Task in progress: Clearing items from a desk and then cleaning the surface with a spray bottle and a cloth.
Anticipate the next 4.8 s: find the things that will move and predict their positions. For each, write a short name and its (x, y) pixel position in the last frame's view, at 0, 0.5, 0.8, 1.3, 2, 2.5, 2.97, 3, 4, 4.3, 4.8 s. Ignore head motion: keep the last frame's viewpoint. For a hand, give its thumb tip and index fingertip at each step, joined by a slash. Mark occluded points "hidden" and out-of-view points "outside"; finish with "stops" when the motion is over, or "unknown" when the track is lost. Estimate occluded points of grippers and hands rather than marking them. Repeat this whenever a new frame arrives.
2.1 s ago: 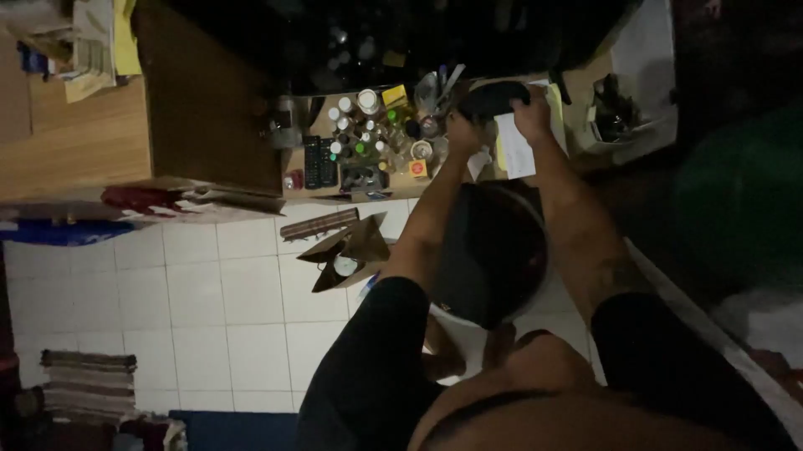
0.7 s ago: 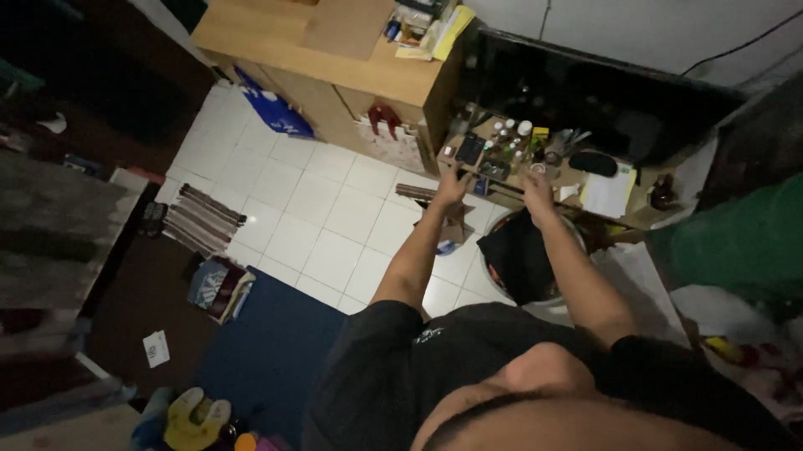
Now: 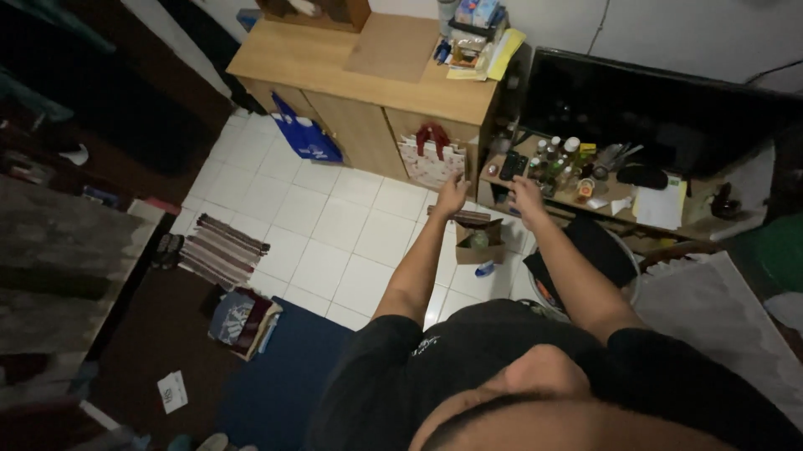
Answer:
cylindrical coin tin: (448, 15) (448, 15) (448, 15) (448, 15) (448, 15) (448, 15) (448, 9) (450, 11) outside (452, 4) (491, 56)
small grey box: hidden outside outside outside outside outside outside outside outside (490, 34) (515, 92)
left hand: (470, 180)/(462, 171) (453, 138)/(445, 130) (443, 120)/(435, 112) (412, 81)/(412, 66) (405, 39)/(407, 25) (400, 15)/(400, 6) outside outside outside outside (462, 33)/outside
right hand: (510, 184)/(515, 179) (493, 130)/(497, 127) (479, 115)/(486, 113) (447, 78)/(455, 74) (451, 53)/(462, 45) (422, 15)/(435, 12) outside outside outside (454, 1)/outside (474, 62)/(492, 61)

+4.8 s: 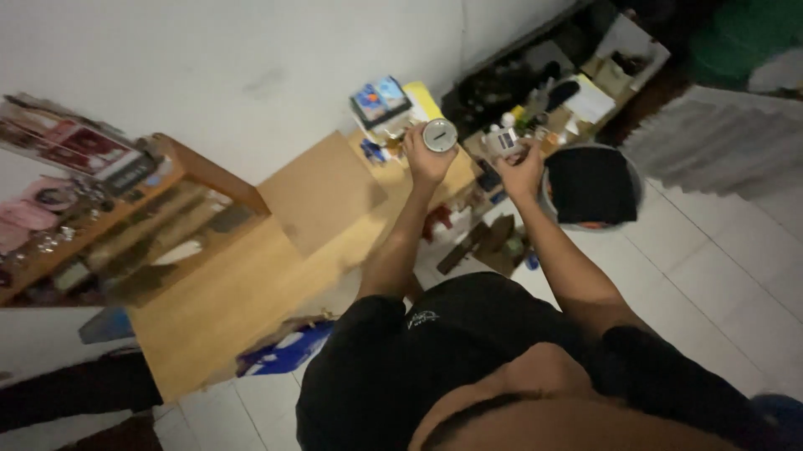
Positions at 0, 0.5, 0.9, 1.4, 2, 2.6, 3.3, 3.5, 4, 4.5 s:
cylindrical coin tin: (438, 137) (501, 171) (558, 163) (660, 164) (795, 158) outside outside outside outside outside
small grey box: (504, 143) (567, 183) (611, 188) (701, 207) outside outside outside outside outside outside
left hand: (456, 146)/(425, 121) (532, 186)/(502, 159) (594, 183)/(571, 150) (694, 182)/(685, 138) outside outside outside outside outside outside
right hand: (501, 157)/(520, 142) (579, 204)/(603, 192) (624, 204)/(654, 192) (713, 214)/(748, 212) outside outside outside outside outside outside

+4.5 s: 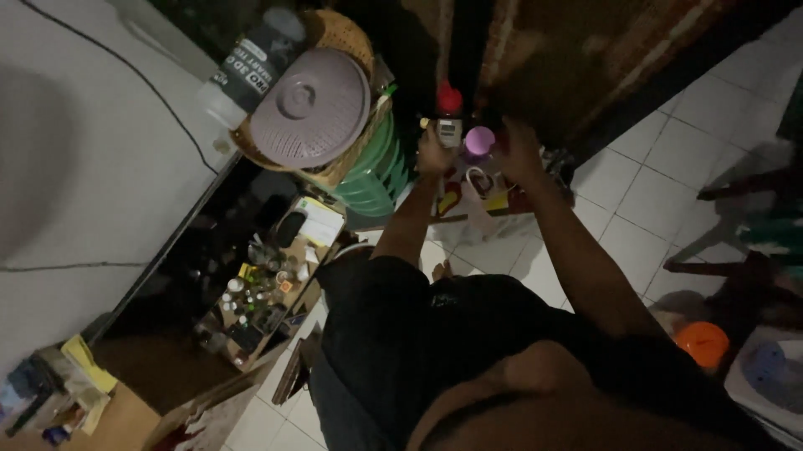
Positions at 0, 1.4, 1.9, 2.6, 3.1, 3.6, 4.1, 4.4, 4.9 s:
cylindrical coin tin: (447, 143) (455, 171) (455, 171) hidden hidden hidden hidden hidden hidden
left hand: (460, 144)/(436, 121) (419, 265)/(382, 260) (355, 402)/(318, 415) outside outside outside outside outside (49, 426)/(52, 422)
right hand: (489, 145)/(503, 114) (449, 254)/(439, 224) (379, 411)/(360, 379) outside outside outside outside (81, 449)/(98, 422) (44, 401)/(73, 374)

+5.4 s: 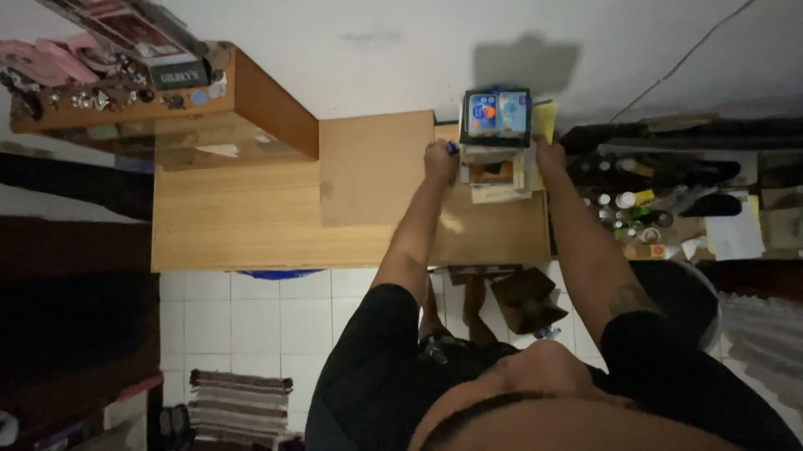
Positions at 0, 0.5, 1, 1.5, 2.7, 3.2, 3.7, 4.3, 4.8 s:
bunch of blue pens: (450, 148) (449, 130) hidden hidden hidden (448, 159) (407, 199) (512, 208) (350, 269)
stack of books, papers and boxes: (501, 142) (502, 150) (501, 151) (499, 151) (501, 160) (495, 165) (458, 191) (575, 228) (407, 257)
left hand: (455, 149)/(449, 152) (450, 130)/(444, 135) (475, 116)/(456, 136) (480, 110)/(474, 120) (488, 124)/(474, 131) (472, 139)/(456, 140) (441, 171)/(426, 168) (555, 204)/(519, 188) (368, 250)/(365, 238)
right hand: (532, 133)/(544, 144) (533, 96)/(540, 120) (517, 91)/(511, 123) (514, 108)/(509, 128) (512, 127)/(526, 121) (504, 131)/(527, 116) (477, 147)/(457, 161) (614, 199)/(586, 197) (430, 208)/(414, 217)

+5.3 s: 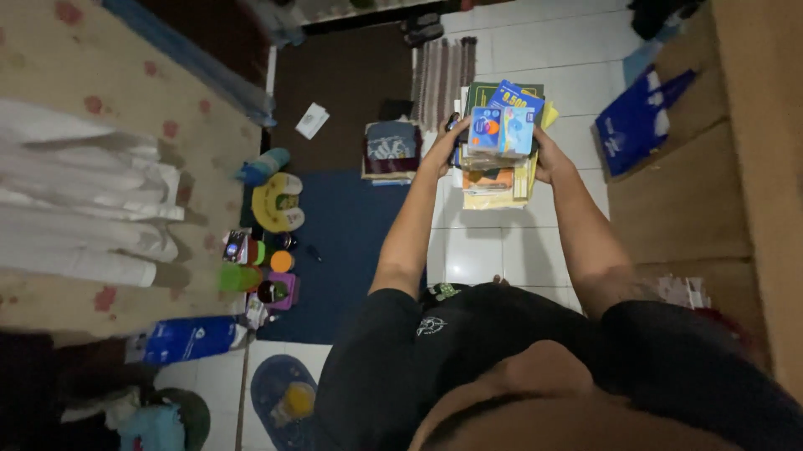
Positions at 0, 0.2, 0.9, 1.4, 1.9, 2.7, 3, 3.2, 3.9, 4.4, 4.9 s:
bunch of blue pens: (452, 130) (417, 133) (355, 148) (375, 186) (373, 205) hidden hidden hidden hidden hidden hidden
stack of books, papers and boxes: (501, 144) (436, 147) (331, 134) (379, 176) (376, 194) (379, 206) (383, 216) stops
left hand: (478, 116)/(459, 117) (435, 118)/(422, 120) (368, 137)/(364, 138) (382, 178)/(375, 181) (379, 201)/(375, 202) (375, 203)/(373, 205) (369, 187)/(361, 187) (380, 175)/(370, 171) (415, 125)/(412, 106) (514, 166)/(520, 136) (655, 230)/(670, 200)
right hand: (526, 122)/(506, 130) (488, 122)/(475, 129) (416, 145)/(411, 152) (408, 178)/(406, 184) (405, 201)/(402, 209) (404, 204)/(408, 209) (416, 192)/(423, 200) (419, 182)/(434, 191) (465, 167)/(495, 161) (531, 191)/(571, 186) (659, 265)/(706, 264)

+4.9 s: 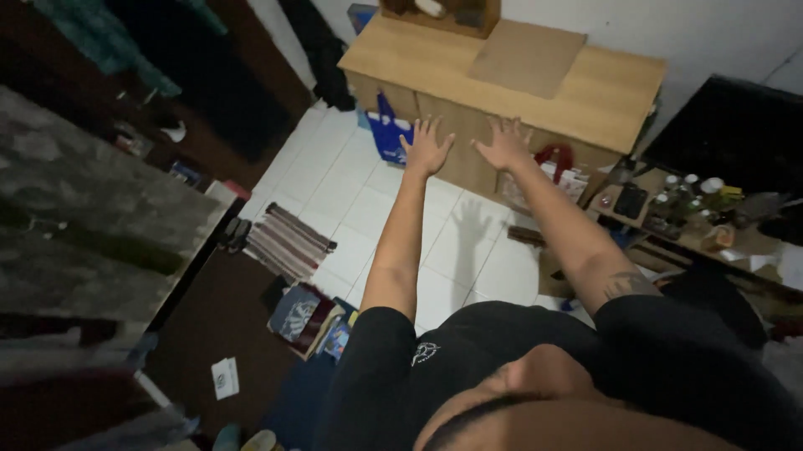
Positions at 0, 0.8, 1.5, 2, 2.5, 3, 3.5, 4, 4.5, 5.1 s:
brown cardboard sheet: (528, 58) (528, 58) (528, 58) (305, 116) (301, 120) (323, 113) (409, 121) (485, 184) (473, 216) (437, 211)
left hand: (453, 134)/(441, 117) (349, 184)/(337, 171) (309, 167)/(297, 162) (302, 149)/(288, 153) (286, 148)/(282, 159) (279, 123)/(281, 130) (344, 119)/(339, 108) (426, 189)/(418, 167) (426, 210)/(422, 207) (419, 217)/(419, 215)
right hand: (473, 141)/(490, 117) (386, 174)/(400, 154) (352, 151)/(360, 136) (340, 136)/(358, 130) (334, 128)/(355, 134) (365, 116)/(378, 116) (439, 144)/(452, 136) (502, 195)/(534, 201) (499, 199)/(523, 193) (460, 187)/(484, 181)

